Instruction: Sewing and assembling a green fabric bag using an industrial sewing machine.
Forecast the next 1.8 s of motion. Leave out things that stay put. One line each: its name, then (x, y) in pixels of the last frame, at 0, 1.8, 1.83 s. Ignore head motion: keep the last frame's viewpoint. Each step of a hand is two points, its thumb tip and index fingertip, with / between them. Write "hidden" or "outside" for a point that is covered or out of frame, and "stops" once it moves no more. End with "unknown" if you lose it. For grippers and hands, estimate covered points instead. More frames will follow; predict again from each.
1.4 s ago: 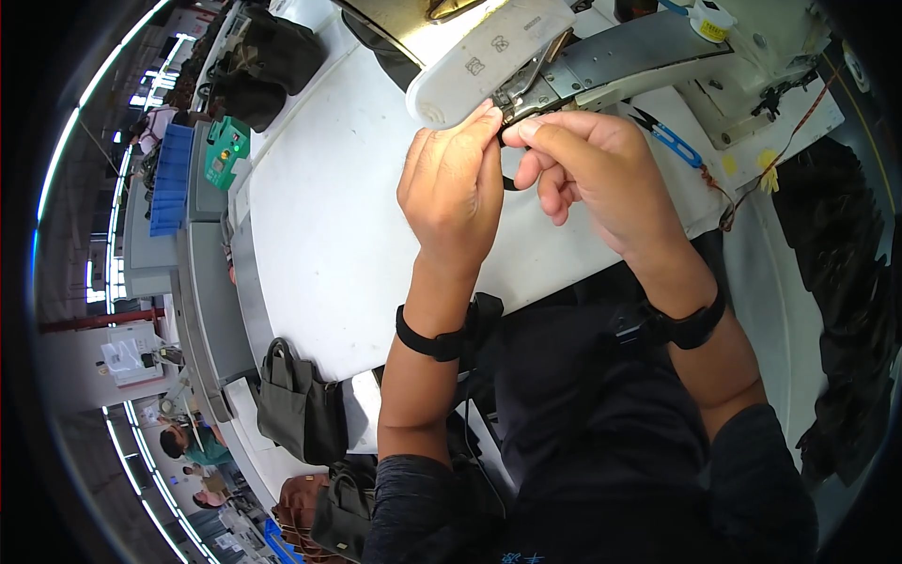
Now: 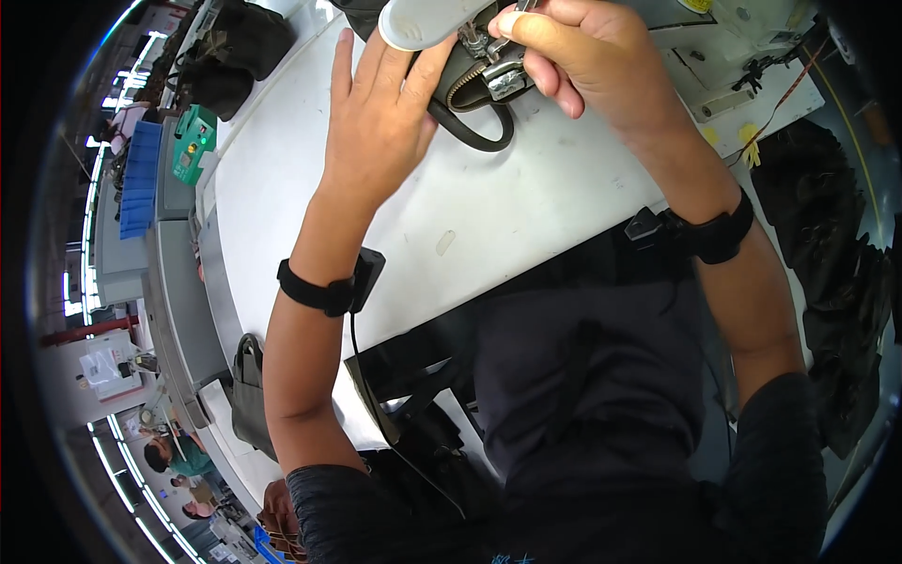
olive green fabric handbag with brass zipper: (440, 63) (360, 270) (386, 275)
left hand: (433, 97)/(461, 26) (272, 109)/(274, 100) (268, 130)/(276, 120)
right hand: (509, 18)/(535, 66) (548, 56)/(467, 157) (541, 54)/(461, 168)

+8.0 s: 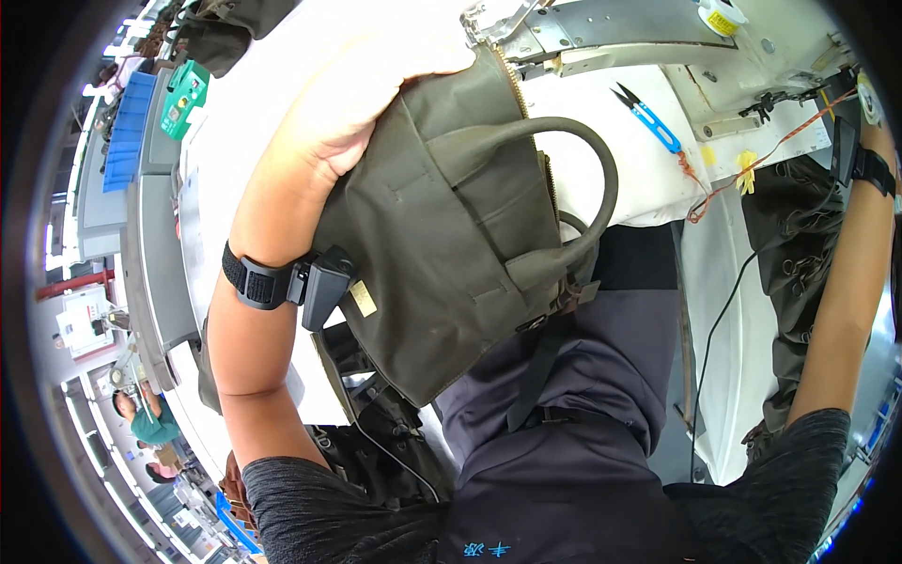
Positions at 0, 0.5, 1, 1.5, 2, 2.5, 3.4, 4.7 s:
olive green fabric handbag with brass zipper: (444, 233) (467, 225) (463, 229) (454, 240) (447, 228) (446, 232) (440, 220) (499, 301)
left hand: (412, 41)/(422, 14) (449, 48)/(456, 29) (480, 81)/(458, 65) (456, 84)/(449, 72) (464, 84)/(464, 67) (477, 87)/(470, 74) (475, 73)/(480, 23) (478, 280)/(472, 244)

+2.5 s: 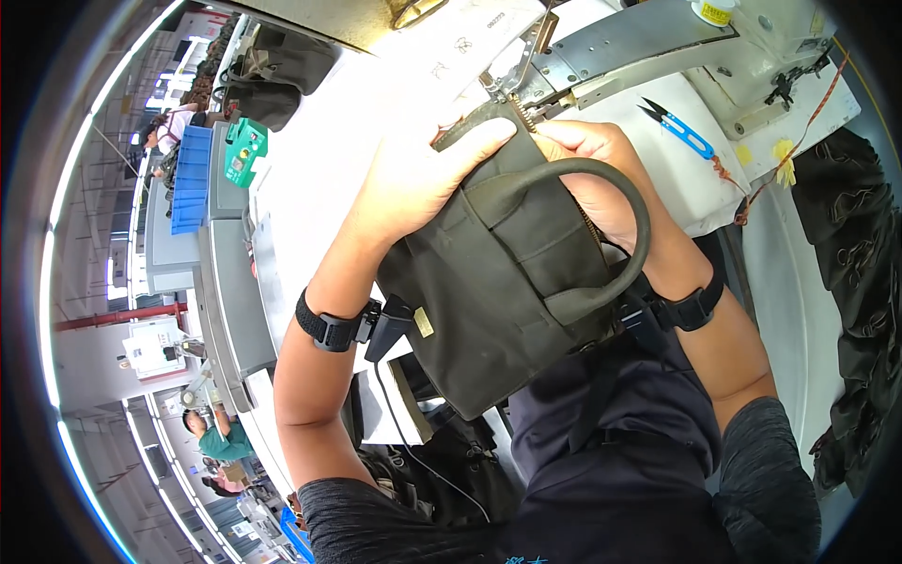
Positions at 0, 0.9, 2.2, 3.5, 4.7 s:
olive green fabric handbag with brass zipper: (496, 265) (492, 255) (545, 325) (487, 260) (505, 283)
left hand: (504, 132)/(498, 119) (501, 118)/(497, 69) (520, 307)/(508, 278) (563, 307)/(566, 318) (558, 261)/(542, 198)
right hand: (527, 152)/(513, 158) (546, 149)/(523, 143) (614, 277)/(626, 286) (582, 279)/(588, 313) (602, 282)/(607, 323)

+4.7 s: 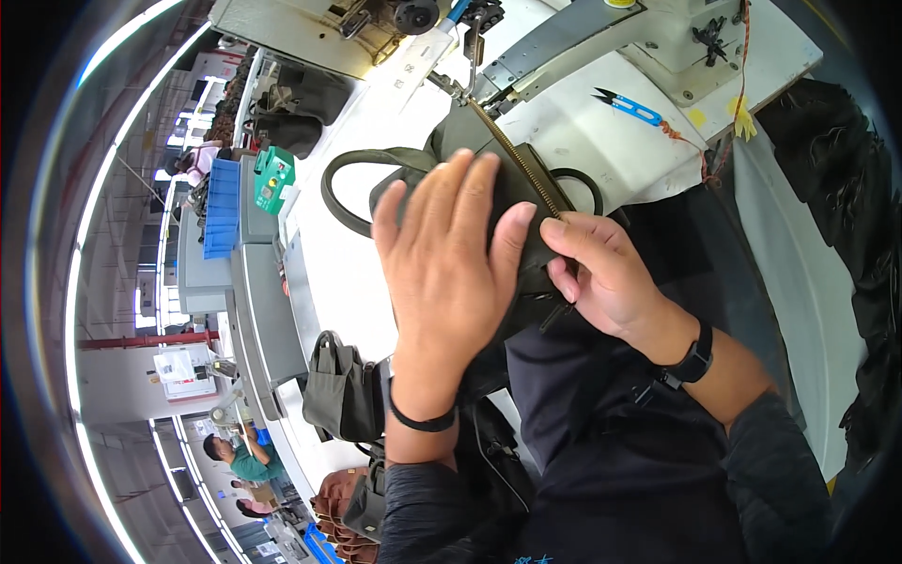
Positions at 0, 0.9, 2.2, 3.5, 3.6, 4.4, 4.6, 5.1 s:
olive green fabric handbag with brass zipper: (472, 226) (453, 179) (435, 161) (420, 151) (421, 149) (401, 142) (397, 135) (395, 134)
left hand: (511, 205)/(491, 160) (497, 188)/(490, 146) (497, 167)/(486, 128) (495, 156)/(479, 133) (492, 154)/(480, 134) (479, 135)/(470, 125) (466, 124)/(464, 116) (466, 121)/(464, 113)
right hand: (552, 221)/(564, 256) (549, 215)/(562, 253) (521, 168)/(538, 204) (495, 128)/(503, 148) (493, 130)/(501, 149) (489, 115)/(487, 132) (489, 112)/(491, 130) (501, 116)/(512, 128)

